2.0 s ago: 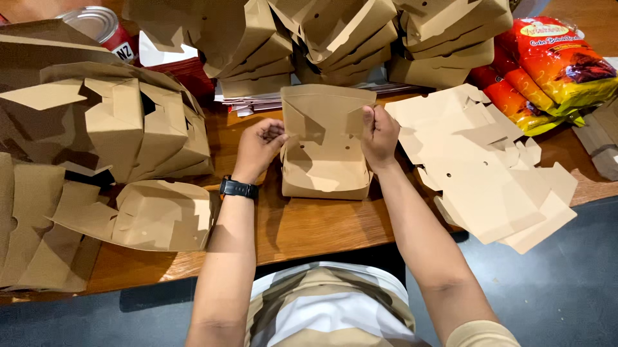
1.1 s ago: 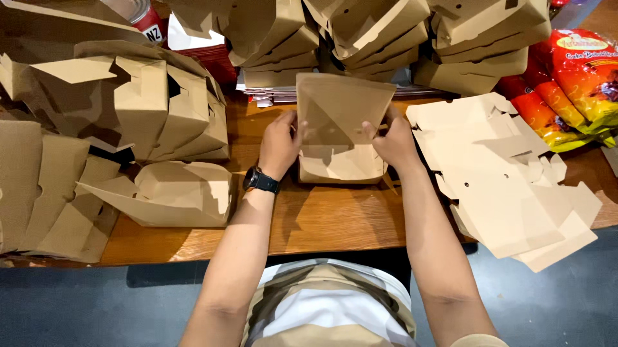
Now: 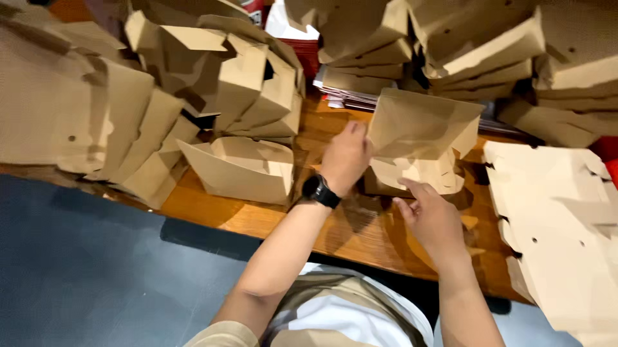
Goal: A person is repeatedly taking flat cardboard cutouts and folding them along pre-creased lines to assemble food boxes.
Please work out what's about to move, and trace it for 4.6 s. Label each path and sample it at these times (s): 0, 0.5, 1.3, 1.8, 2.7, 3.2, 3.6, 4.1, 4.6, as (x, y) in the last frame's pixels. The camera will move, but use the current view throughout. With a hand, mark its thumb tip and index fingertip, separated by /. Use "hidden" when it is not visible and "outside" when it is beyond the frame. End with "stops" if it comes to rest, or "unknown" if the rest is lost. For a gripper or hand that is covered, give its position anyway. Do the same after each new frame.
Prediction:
brown cardboard food box: (417, 149) (404, 145) (228, 161) (246, 169) (216, 160) (202, 160) (199, 155) (191, 150) (186, 144)
brown cardboard food box: (243, 170) (243, 170) (219, 171) (204, 172) hidden hidden hidden hidden hidden
left hand: (365, 141)/(366, 131) (293, 193)/(266, 166) (160, 199)/(169, 202) (193, 198)/(181, 207) (185, 224)/(174, 184) (190, 212)/(152, 178) (188, 208)/(160, 176) (188, 204)/(150, 175) (201, 206)/(137, 197)
right hand: (398, 201)/(399, 184) (406, 207)/(403, 196) (291, 205)/(291, 194) (309, 201)/(309, 190) (277, 200)/(279, 187) (255, 205)/(245, 188) (237, 221)/(233, 202) (236, 213)/(212, 194) (241, 218)/(229, 201)

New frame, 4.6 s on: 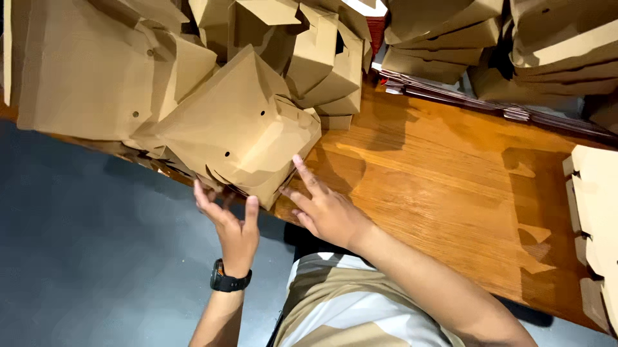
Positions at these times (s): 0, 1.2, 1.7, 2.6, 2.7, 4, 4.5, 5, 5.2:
brown cardboard food box: (249, 133) (357, 159) stops
foldable cardboard box cutout: (597, 229) outside outside (520, 265) (487, 257) (443, 188) (453, 185) stops
left hand: (255, 196)/(194, 182) (594, 340)/outside (582, 321)/(615, 319) (381, 233)/(454, 246) (384, 233)/(437, 253) (478, 272)/(495, 234) (493, 223)/(485, 227) (493, 238)/(486, 243) (491, 237)/(486, 244)
right hand: (294, 211)/(283, 192) outside outside (602, 234)/(596, 226) (556, 219)/(551, 215) (495, 297)/(494, 298) (540, 261)/(533, 259) (524, 240)/(514, 240) (520, 239)/(511, 238)

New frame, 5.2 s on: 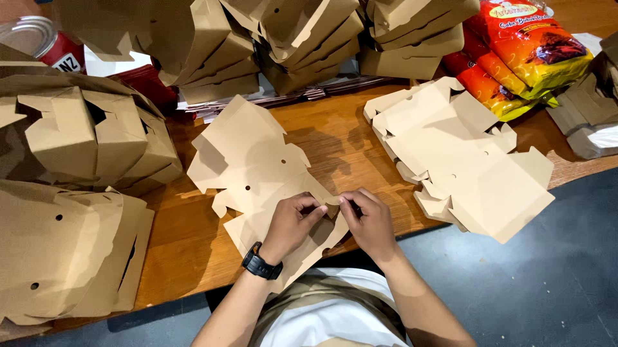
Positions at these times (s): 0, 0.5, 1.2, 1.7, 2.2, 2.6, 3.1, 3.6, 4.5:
foldable cardboard box cutout: (269, 187) (269, 189) (268, 186) (272, 180) (289, 192) (270, 195) (266, 202) (273, 242) (273, 240)
left hand: (323, 208)/(324, 215) (327, 211)/(327, 214) (321, 202)/(323, 189) (323, 205)/(325, 183) (302, 261)/(313, 248) (314, 223)/(320, 217) (315, 217)/(316, 221) (327, 213)/(329, 214) (332, 221)/(336, 207)
right hand: (341, 197)/(337, 200) (331, 200)/(330, 204) (334, 187)/(333, 194) (334, 190)/(336, 180) (349, 170)/(355, 172) (350, 229)/(360, 236) (354, 217)/(356, 236) (345, 204)/(347, 224) (337, 201)/(343, 221)

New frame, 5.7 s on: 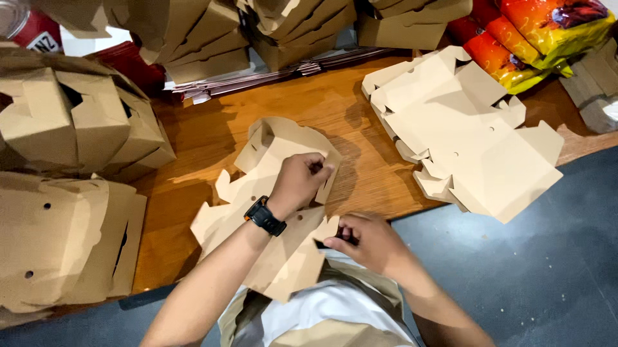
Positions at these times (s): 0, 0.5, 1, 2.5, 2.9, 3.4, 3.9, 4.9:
foldable cardboard box cutout: (270, 207) (292, 187) (287, 183) (284, 158) (287, 150) (301, 159) (279, 161) (281, 155)
left hand: (329, 167)/(326, 174) (327, 174)/(327, 172) (325, 177)/(326, 178) (313, 192)/(307, 195) (307, 191)/(304, 192) (272, 198)/(274, 195) (295, 213)/(296, 182) (296, 202)/(292, 209)
right hand: (327, 243)/(341, 236) (352, 190)/(356, 192) (345, 183)/(344, 185) (330, 178)/(324, 161) (338, 178)/(332, 161) (393, 163)/(386, 150) (345, 200)/(340, 198) (324, 181)/(325, 197)

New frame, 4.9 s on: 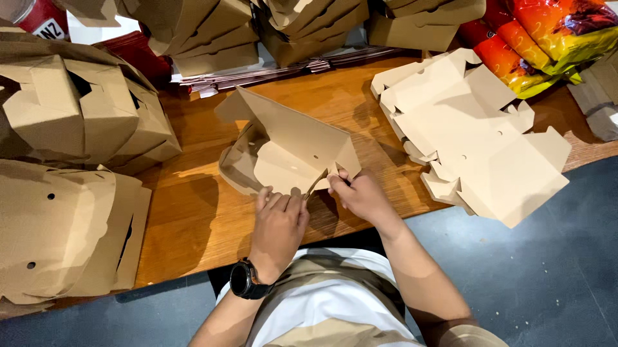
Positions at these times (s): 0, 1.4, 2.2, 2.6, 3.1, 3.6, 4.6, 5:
foldable cardboard box cutout: (290, 154) (289, 154) (251, 137) (272, 146) (278, 138) (279, 141) (274, 135) (256, 133)
left hand: (304, 202)/(299, 209) (327, 225)/(322, 211) (191, 107)/(187, 83) (213, 106)/(216, 90) (222, 114)/(230, 88) (229, 111)/(233, 104) (223, 108)/(227, 101) (222, 110)/(216, 101)
right hand: (331, 181)/(332, 198) (334, 193)/(350, 139) (308, 107)/(294, 98) (293, 120)/(314, 123) (317, 96)/(330, 117) (319, 98)/(323, 111) (318, 96)/(320, 87) (306, 145)/(299, 129)

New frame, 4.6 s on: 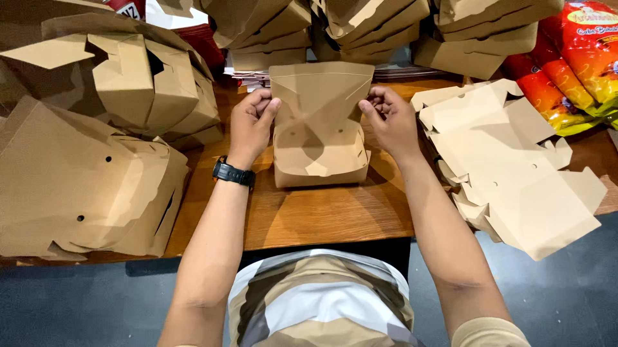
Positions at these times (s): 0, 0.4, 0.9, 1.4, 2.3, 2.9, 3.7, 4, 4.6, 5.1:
foldable cardboard box cutout: (320, 131) (305, 126) (285, 129) (110, 196) outside outside (35, 149) (35, 149) hidden hidden
flat cardboard box cutout: (508, 170) (508, 170) (508, 170) (508, 170) (508, 170) (508, 170) (508, 170) (508, 170) (499, 161) (556, 145)
left hand: (273, 101)/(278, 95) (272, 102)/(267, 93) (260, 118)/(259, 117) (6, 300)/outside (2, 274)/outside (15, 264)/outside (287, 188)/(284, 184) (456, 190)/(455, 192) (485, 224)/(488, 215) (454, 163)/(473, 139)
right hand: (363, 102)/(367, 94) (347, 145)/(343, 129) (331, 175)/(322, 170) (227, 206)/(215, 209) (129, 204)/(127, 205) (123, 210)/(117, 213) (324, 144)/(310, 126) outside (590, 195)/(601, 182) outside

